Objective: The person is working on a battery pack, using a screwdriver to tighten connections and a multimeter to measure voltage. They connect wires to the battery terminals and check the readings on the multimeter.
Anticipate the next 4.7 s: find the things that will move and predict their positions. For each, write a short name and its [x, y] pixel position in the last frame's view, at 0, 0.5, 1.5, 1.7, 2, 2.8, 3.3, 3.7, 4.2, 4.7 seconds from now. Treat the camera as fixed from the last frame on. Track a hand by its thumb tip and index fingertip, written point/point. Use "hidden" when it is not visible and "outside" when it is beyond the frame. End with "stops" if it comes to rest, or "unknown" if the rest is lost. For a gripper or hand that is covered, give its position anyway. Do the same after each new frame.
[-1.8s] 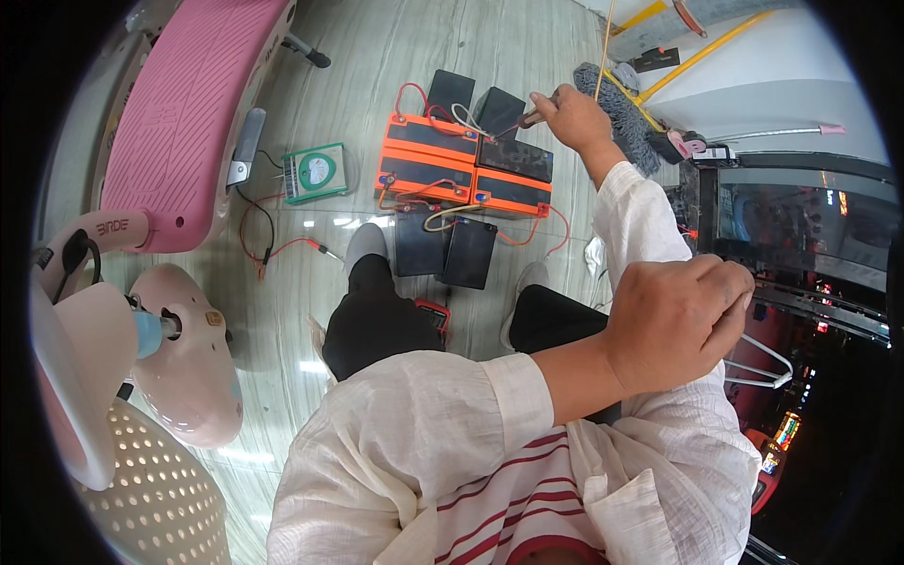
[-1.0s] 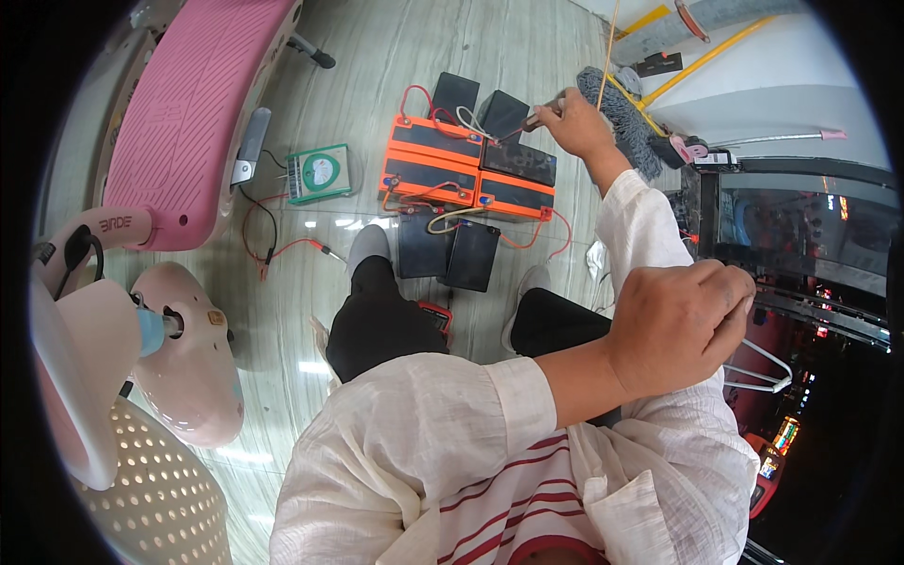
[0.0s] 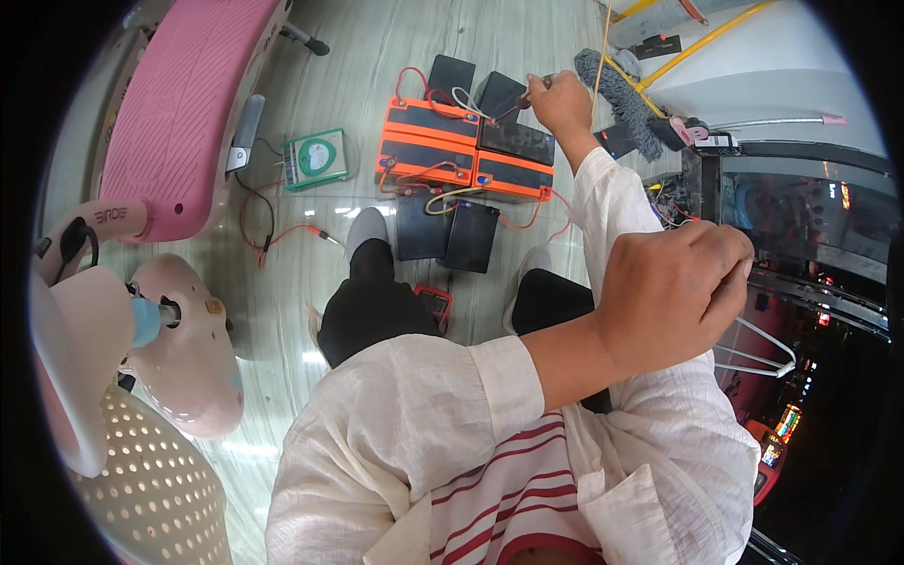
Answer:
wooden-handled screwdriver: [525, 100] [618, 88] [671, 244] [698, 241] [703, 239] [657, 238] hidden hidden hidden [601, 196]
red jumper wire with ring terminals: [566, 206] [566, 206] [566, 206] [566, 206] [566, 206] [566, 206] [566, 206] [574, 207] [574, 199] [613, 191]
small terminal screw: hidden [615, 199] [662, 215] [695, 209] [699, 208] [667, 191] hidden hidden hidden hidden
small terminal screw: hidden [607, 191] [623, 187] [591, 153] [534, 126] hidden hidden hidden hidden [569, 189]
left hand: [733, 267]/[735, 256] [592, 139]/[622, 161] [617, 148]/[631, 157] [579, 103]/[598, 110] [518, 65]/[536, 67] [564, 117]/[572, 128] [550, 178]/[554, 195] [528, 180]/[535, 192] [529, 195]/[532, 206] [571, 170]/[581, 180]
right hand: [529, 80]/[549, 87] [655, 87]/[657, 101] [658, 223]/[671, 211] [690, 215]/[697, 209] [696, 214]/[701, 206] [666, 198]/[667, 192] [577, 216]/[577, 216] [568, 213]/[569, 211] [565, 212]/[567, 209] [590, 194]/[591, 188]

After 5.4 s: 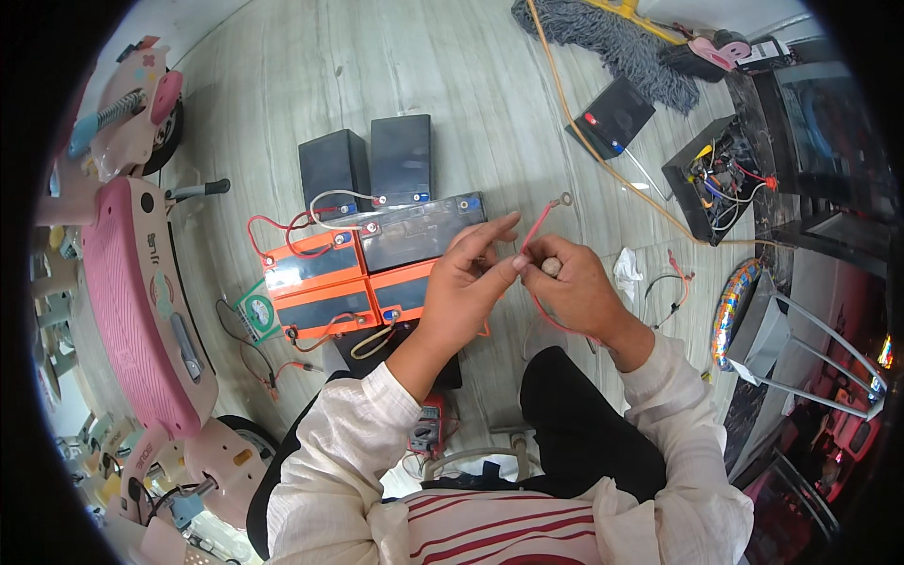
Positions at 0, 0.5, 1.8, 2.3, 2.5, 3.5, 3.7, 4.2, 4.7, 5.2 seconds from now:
wooden-handled screwdriver: [551, 267] [586, 261] [591, 260] [597, 284] [578, 267] [604, 65] [506, 75] [448, 136] [526, 194] [572, 233]
red jumper wire with ring terminals: [525, 268] [513, 304] [505, 344] [530, 323] [535, 332] [473, 194] [400, 171] [402, 180] [434, 175] [475, 152]
small terminal screw: hidden hidden [546, 250] [570, 234] [538, 261] [463, 149] [449, 137] [436, 144] [420, 151] [398, 134]
left hand: [517, 257]/[514, 219] [509, 237]/[516, 234] [539, 283]/[549, 272] [517, 351]/[518, 336] [536, 318]/[534, 291] [488, 147]/[501, 143] [472, 129]/[481, 123] [458, 137]/[467, 128] [443, 143]/[459, 136] [426, 122]/[443, 116]
right hand: [524, 267]/[524, 262] [560, 260]/[552, 255] [556, 256]/[550, 245] [573, 240]/[570, 234] [547, 262]/[546, 253] [607, 74]/[609, 32] [559, 70]/[556, 30] [471, 135]/[481, 100] [525, 146]/[524, 136] [539, 153]/[536, 142]

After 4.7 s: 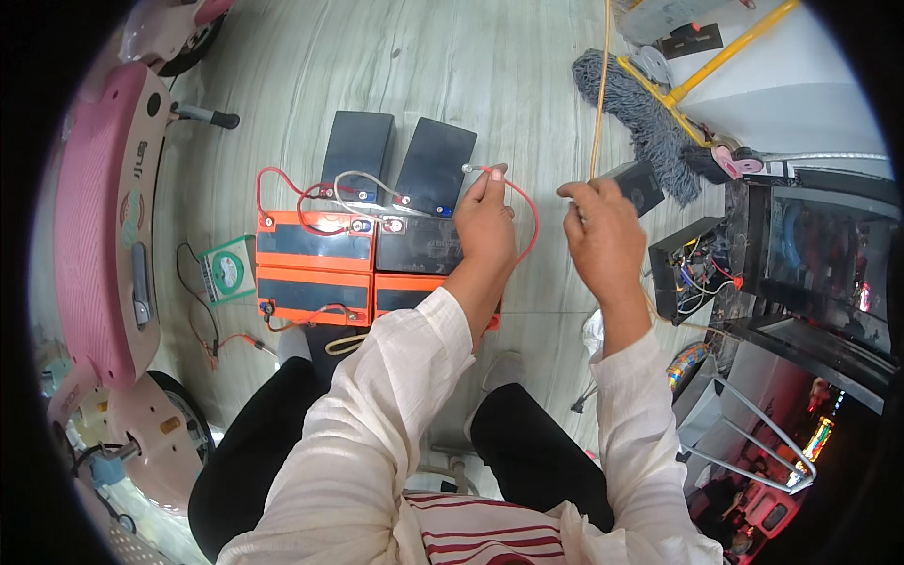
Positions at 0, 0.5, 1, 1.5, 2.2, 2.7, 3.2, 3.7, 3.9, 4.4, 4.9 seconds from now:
wooden-handled screwdriver: [570, 248] [581, 289] [573, 305] [571, 300] [553, 313] [547, 314] [546, 317] [597, 252] [590, 181] [506, 217] [492, 217]
red jumper wire with ring terminals: [534, 212] [542, 197] [549, 208] [542, 211] [507, 231] [506, 229] [505, 232] [505, 223] [504, 220] [466, 206] [457, 206]
small terminal screw: [466, 168] [461, 145] [471, 160] [460, 176] [442, 204] [441, 203] [440, 209] hidden hidden hidden hidden
left hand: [494, 169]/[506, 168] [496, 146]/[505, 145] [491, 175]/[484, 164] [459, 182]/[456, 168] [434, 207]/[439, 199] [434, 208]/[435, 202] stops
right hand: [575, 204]/[577, 195] [577, 212]/[574, 200] [545, 225]/[536, 237] [541, 227]/[536, 236] [513, 261]/[512, 259] [512, 258]/[511, 255] [510, 261]/[511, 259] [607, 218]/[613, 194] [637, 192]/[640, 171] [528, 223]/[533, 205] [506, 230]/[515, 210]

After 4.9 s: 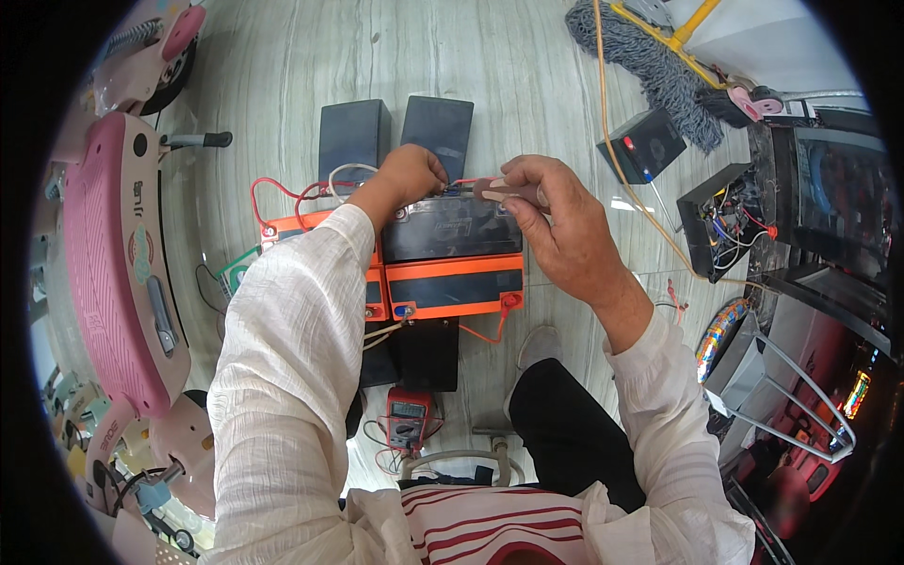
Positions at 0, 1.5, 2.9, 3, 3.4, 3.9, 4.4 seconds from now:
wooden-handled screwdriver: [492, 191] hidden [442, 183] [445, 181] [441, 182] [442, 177] [434, 179]
left hand: [439, 191]/[439, 183] [379, 501]/[394, 455] outside outside outside outside outside
right hand: [510, 202]/[516, 179] [437, 179]/[468, 148] [434, 170]/[472, 152] [426, 174]/[465, 153] [423, 182]/[459, 153] [427, 177]/[456, 151] [434, 172]/[454, 149]

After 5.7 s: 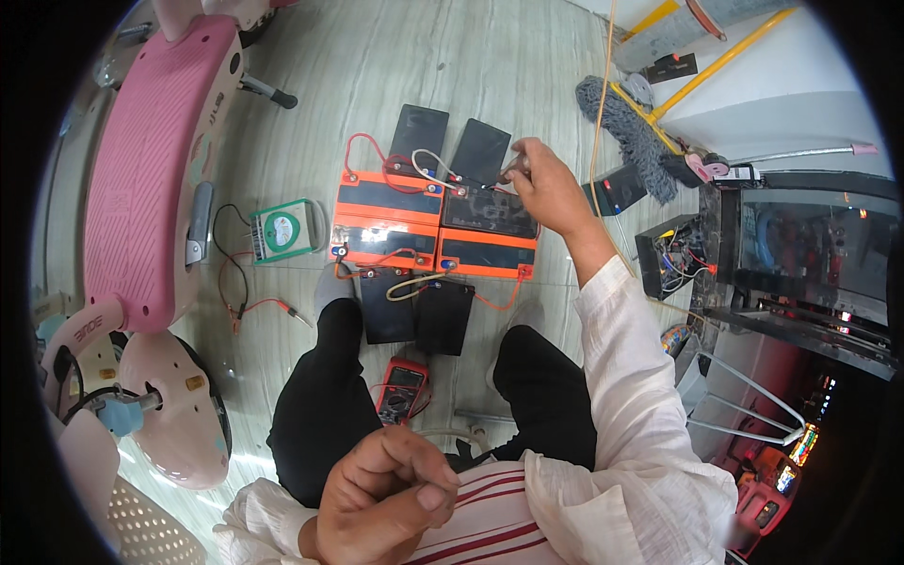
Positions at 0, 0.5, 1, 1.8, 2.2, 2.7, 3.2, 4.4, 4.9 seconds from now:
right hand: [504, 167]/[527, 163] [504, 166]/[525, 164] [502, 172]/[524, 167] [505, 173]/[527, 164] [498, 173]/[520, 163] [506, 173]/[527, 163] [499, 169]/[522, 165] [506, 173]/[516, 157] [493, 168]/[507, 155]

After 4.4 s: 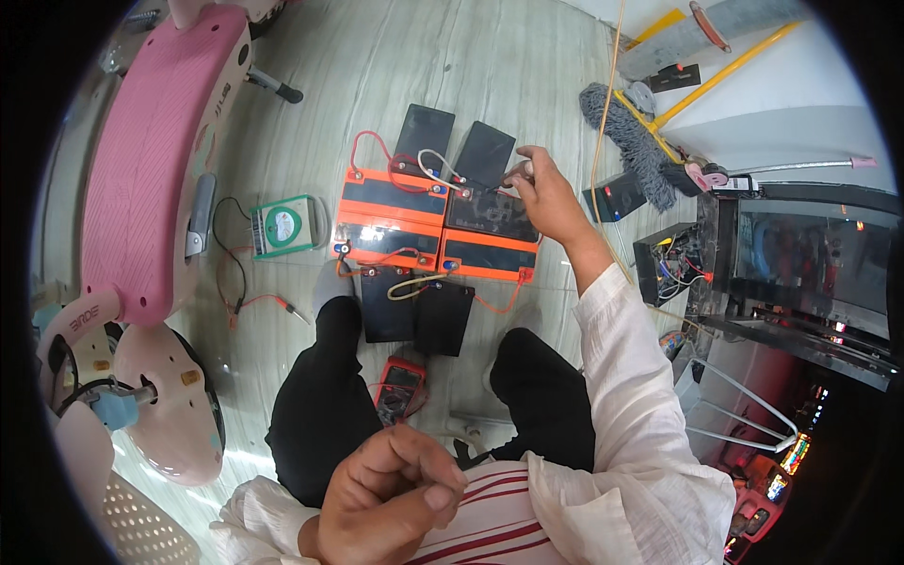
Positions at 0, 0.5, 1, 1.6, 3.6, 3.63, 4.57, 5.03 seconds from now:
wooden-handled screwdriver: [514, 175] [509, 167] [518, 173] [521, 176] [583, 285] [585, 287] [547, 271] [538, 262]
red jumper wire with ring terminals: hidden hidden hidden hidden [620, 228] [620, 228] [556, 198] [553, 193]
left hand: [446, 490]/[441, 470] [439, 493]/[434, 472] [446, 489]/[441, 469] [448, 494]/[448, 472] [439, 399]/[434, 386] [442, 397]/[437, 385] [489, 381]/[485, 366] [510, 332]/[509, 330]
right hand: [513, 177]/[524, 161] [501, 171]/[515, 159] [510, 179]/[520, 164] [510, 177]/[525, 164] [591, 297]/[601, 293] [586, 278]/[593, 272] [540, 217]/[534, 222] [533, 204]/[529, 208]

